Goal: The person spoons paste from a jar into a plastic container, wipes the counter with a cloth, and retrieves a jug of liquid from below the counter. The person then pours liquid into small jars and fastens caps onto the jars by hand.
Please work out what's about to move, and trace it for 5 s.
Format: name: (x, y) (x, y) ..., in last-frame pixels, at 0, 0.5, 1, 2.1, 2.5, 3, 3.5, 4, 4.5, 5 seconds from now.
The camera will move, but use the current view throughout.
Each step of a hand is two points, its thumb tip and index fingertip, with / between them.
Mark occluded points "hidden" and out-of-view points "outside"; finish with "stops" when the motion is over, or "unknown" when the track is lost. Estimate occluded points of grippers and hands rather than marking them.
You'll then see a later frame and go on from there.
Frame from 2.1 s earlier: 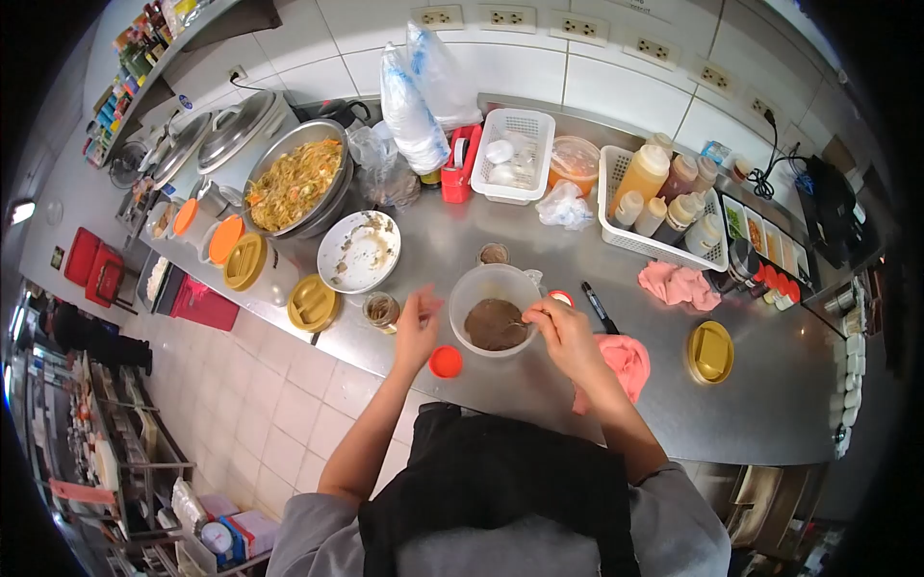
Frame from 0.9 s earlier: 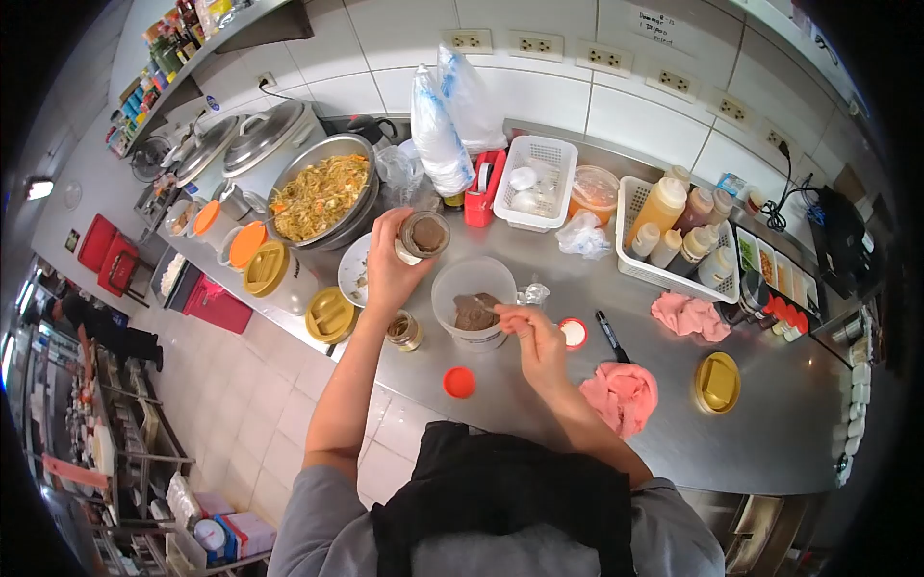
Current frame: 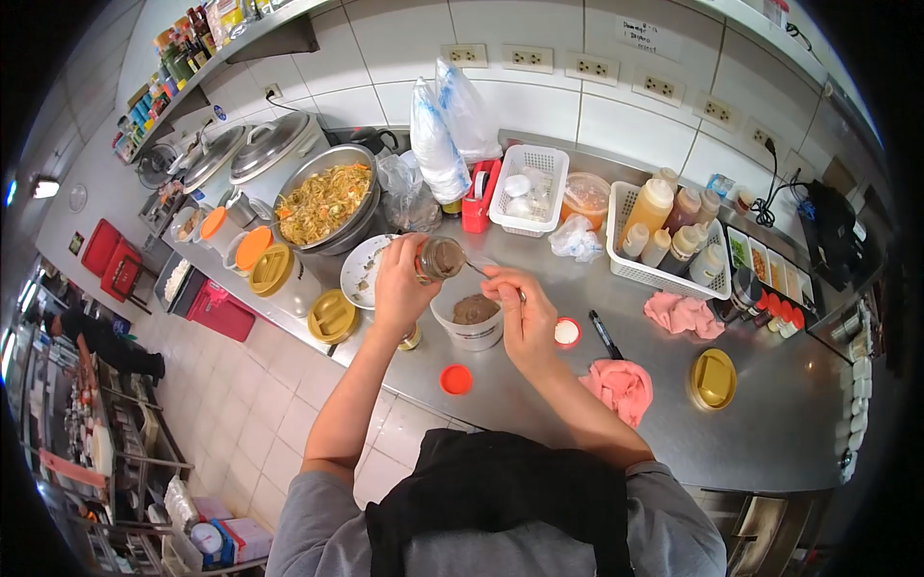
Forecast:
small glass jar of brown paste: (437, 260) (456, 265) (463, 266) (466, 273) (469, 273) (457, 263) (462, 269) (453, 260) (437, 251) (453, 245)
metal spoon: (478, 270) (482, 281) (494, 294) (491, 278) (492, 300) (495, 307) (486, 293) (493, 307) (518, 278) (465, 262)
left hand: (435, 278)/(425, 238) (434, 278)/(455, 243) (438, 267)/(460, 244) (444, 278)/(466, 252) (441, 273)/(468, 248) (435, 261)/(455, 243) (437, 267)/(458, 249) (425, 264)/(449, 238) (428, 268)/(419, 230) (465, 262)/(428, 228)
right hand: (504, 287)/(495, 282) (505, 283)/(495, 284) (523, 312)/(519, 312) (511, 293)/(504, 292) (524, 306)/(518, 306) (518, 332)/(514, 330) (509, 327)/(504, 321) (512, 336)/(511, 330) (553, 289)/(539, 284) (462, 295)/(466, 281)

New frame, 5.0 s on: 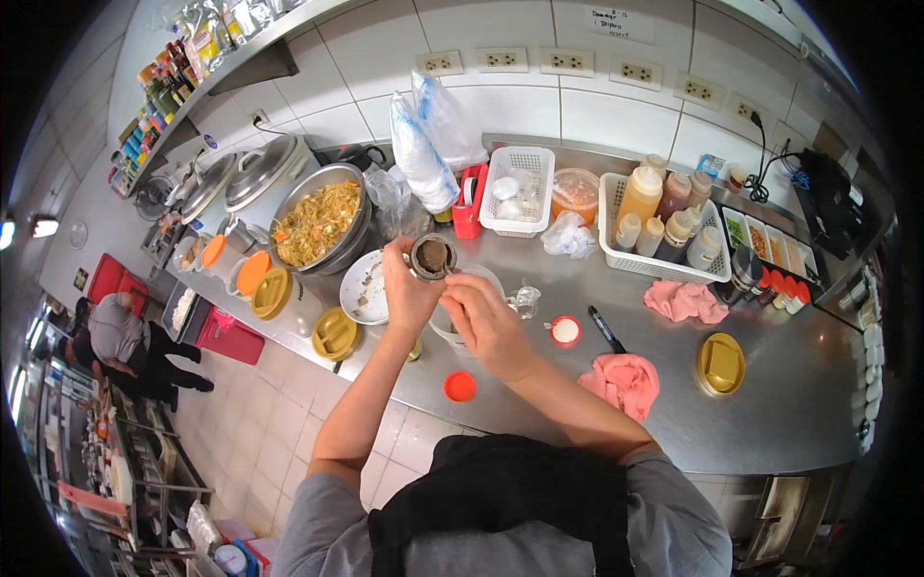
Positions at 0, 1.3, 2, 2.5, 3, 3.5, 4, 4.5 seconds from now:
small glass jar of brown paste: (430, 258) (448, 267) (431, 263) (441, 264) (441, 266) (418, 260) (422, 256) (440, 266)
metal spoon: (446, 273) (488, 276) (495, 296) (472, 284) (469, 289) (486, 304) (489, 270) (450, 280)
left hand: (453, 271)/(413, 242) (432, 280)/(444, 242) (421, 276)/(422, 238) (427, 278)/(435, 237) (422, 275)/(435, 239) (421, 272)/(405, 234) (436, 272)/(407, 239) (444, 279)/(430, 240)
right hand: (447, 305)/(449, 291) (525, 272)/(508, 274) (528, 300)/(516, 300) (504, 302)/(496, 301) (496, 312)/(493, 311) (506, 309)/(501, 311) (517, 276)/(507, 272) (465, 305)/(456, 296)

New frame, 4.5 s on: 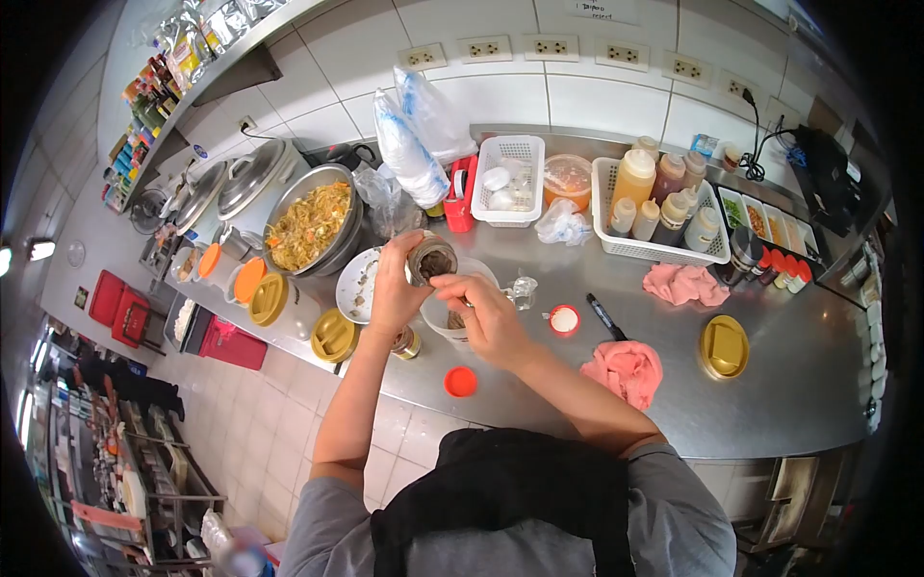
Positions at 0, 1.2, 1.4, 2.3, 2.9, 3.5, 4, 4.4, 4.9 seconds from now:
metal spoon: (439, 277) (486, 273) (490, 277) (432, 279) (432, 291) (434, 290) (469, 276) (473, 273) (470, 304)
left hand: (436, 275)/(418, 237) (414, 273)/(420, 237) (405, 273)/(410, 238) (454, 273)/(406, 248) (437, 287)/(414, 246) (421, 294)/(417, 246) (427, 286)/(425, 242) (413, 279)/(415, 242) (403, 279)/(402, 243)
right hand: (456, 301)/(446, 292) (536, 264)/(517, 263) (524, 286)/(514, 283) (439, 313)/(446, 298) (440, 330)/(436, 321) (453, 321)/(454, 316) (492, 268)/(476, 270) (524, 266)/(502, 268) (491, 304)/(487, 306)

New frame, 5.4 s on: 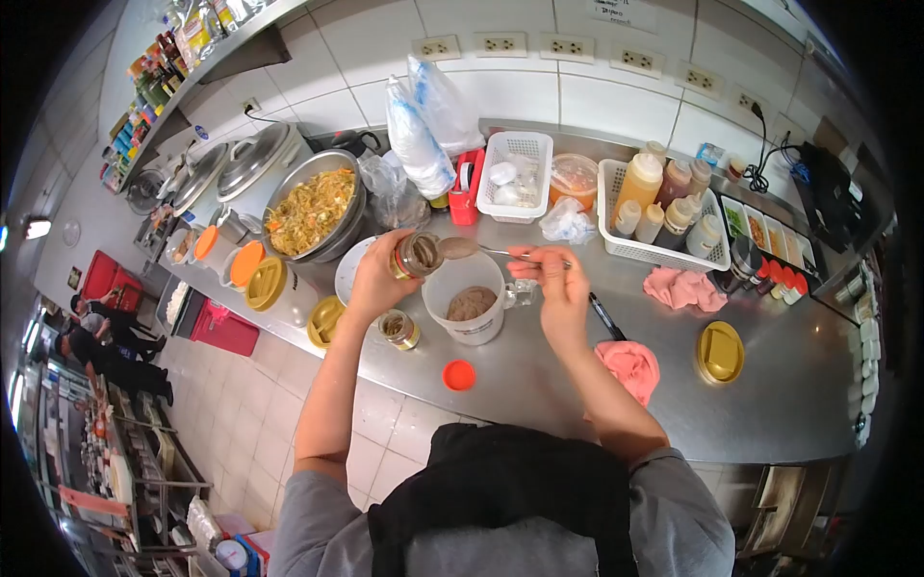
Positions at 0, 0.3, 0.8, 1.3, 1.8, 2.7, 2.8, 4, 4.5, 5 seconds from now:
small glass jar of brown paste: (414, 257) (431, 267) (439, 264) (380, 252) (400, 258) (435, 261) (430, 260) (433, 269) (443, 274) (416, 262)
metal spoon: (494, 251) (448, 279) (486, 276) (472, 295) (505, 250) (438, 273) (435, 280) (445, 285) (460, 273) (479, 260)
left hand: (419, 279)/(412, 233) (425, 289)/(435, 241) (431, 279)/(437, 239) (408, 262)/(363, 233) (418, 268)/(384, 238) (442, 280)/(419, 235) (440, 280)/(416, 237) (432, 295)/(439, 243) (441, 296)/(448, 249) (423, 283)/(405, 244)
right hand: (548, 254)/(529, 256) (475, 314)/(464, 305) (530, 269)/(505, 274) (486, 307)/(482, 304) (572, 253)/(550, 256) (458, 316)/(450, 295) (461, 319)/(449, 304) (470, 330)/(464, 322) (478, 267)/(472, 258) (539, 241)/(516, 241)

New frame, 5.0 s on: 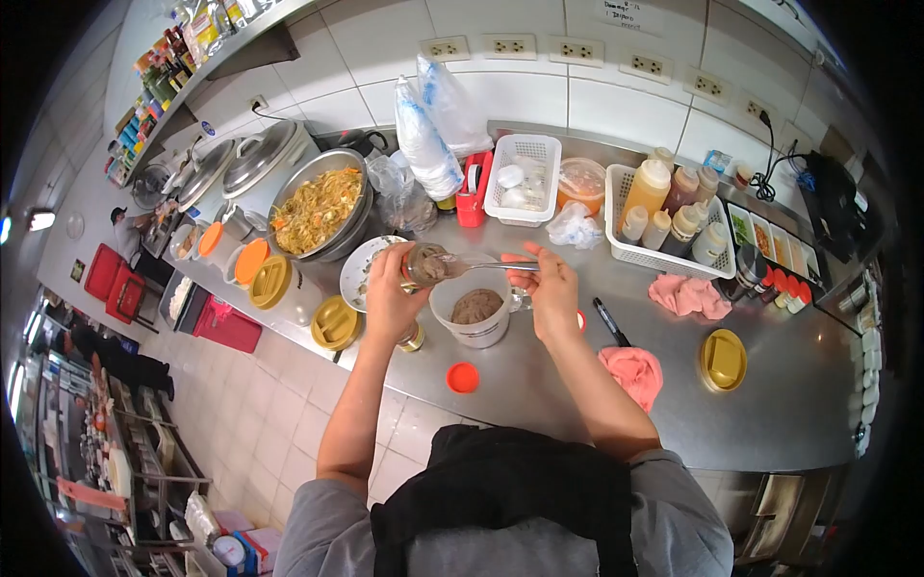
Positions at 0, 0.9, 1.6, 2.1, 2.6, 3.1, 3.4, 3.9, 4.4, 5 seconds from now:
small glass jar of brown paste: (423, 264) (398, 354) (412, 347) stops
metal spoon: (487, 264) (481, 294) (498, 293) hidden hidden hidden hidden hidden hidden hidden
pink cleaning cloth: (632, 376) (632, 376) (608, 395) (624, 401) (614, 399) stops
left hand: (430, 285)/(412, 246) (421, 360)/(387, 349) (456, 425)/(453, 418) (590, 422)/(605, 405) (590, 410)/(596, 398) (570, 547)/(590, 532) (563, 536)/(577, 521) (590, 575)/(592, 566) outside outside
right hand: (547, 246)/(524, 245) (484, 282)/(487, 272) (627, 362)/(631, 364) (608, 419)/(612, 408) outside/(610, 567) outside outside outside outside outside

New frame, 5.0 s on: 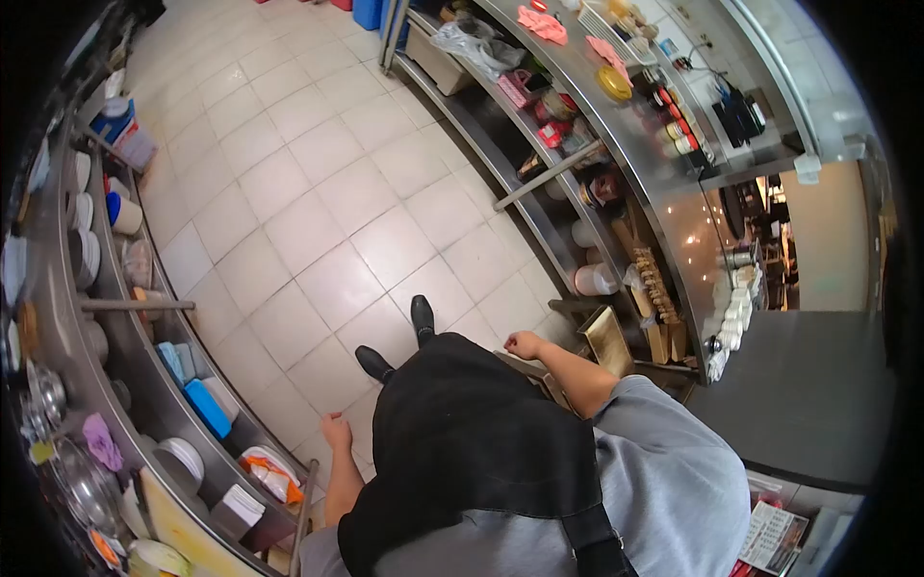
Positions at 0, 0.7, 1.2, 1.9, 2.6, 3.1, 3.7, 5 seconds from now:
left hand: (342, 422)/(336, 413) (333, 378)/(326, 372) (370, 170)/(367, 161) (395, 139)/(394, 133) (395, 136)/(398, 131) (409, 132)/(412, 129) (416, 124)/(419, 121) (428, 127)/(431, 125)
right hand: (504, 349)/(505, 347) (507, 300)/(512, 303) (514, 193)/(518, 199) (482, 136)/(483, 138) (526, 78)/(538, 78) (517, 75)/(530, 76) (531, 105)/(529, 106) (513, 106)/(509, 105)

